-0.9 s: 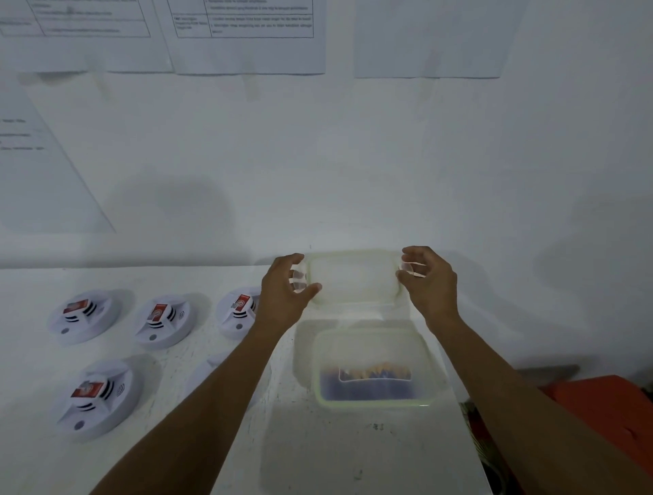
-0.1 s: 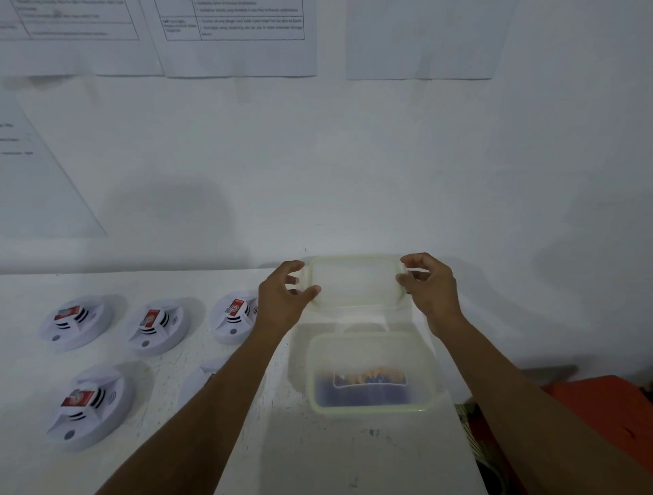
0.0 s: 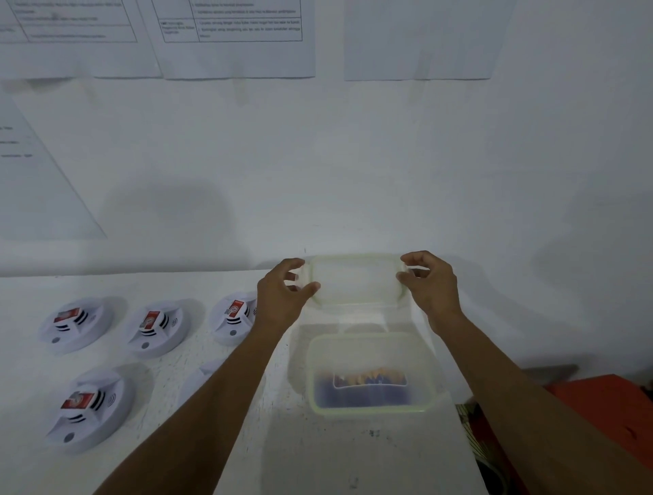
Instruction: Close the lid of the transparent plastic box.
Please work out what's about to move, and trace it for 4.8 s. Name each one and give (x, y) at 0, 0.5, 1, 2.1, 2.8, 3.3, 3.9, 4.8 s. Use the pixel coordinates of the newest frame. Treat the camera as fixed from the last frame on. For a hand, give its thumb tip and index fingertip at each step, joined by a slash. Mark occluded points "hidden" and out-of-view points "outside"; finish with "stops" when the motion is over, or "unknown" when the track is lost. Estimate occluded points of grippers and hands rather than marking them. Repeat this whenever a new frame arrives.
transparent plastic box with blue contents: (370, 375) (370, 375) (370, 375) (370, 375) (370, 375) (370, 375) (365, 356) (332, 376)
left hand: (317, 281)/(302, 261) (324, 280)/(313, 264) (316, 285)/(306, 265) (355, 312)/(336, 246) (344, 304)/(334, 266) (338, 355)/(333, 325) (328, 360)/(327, 333) (90, 449)/(95, 387)
right hand: (398, 275)/(401, 261) (404, 276)/(403, 263) (402, 277)/(401, 273) (366, 313)/(372, 241) (375, 307)/(372, 265) (395, 335)/(391, 318) (392, 353)/(391, 331) (164, 435)/(187, 392)

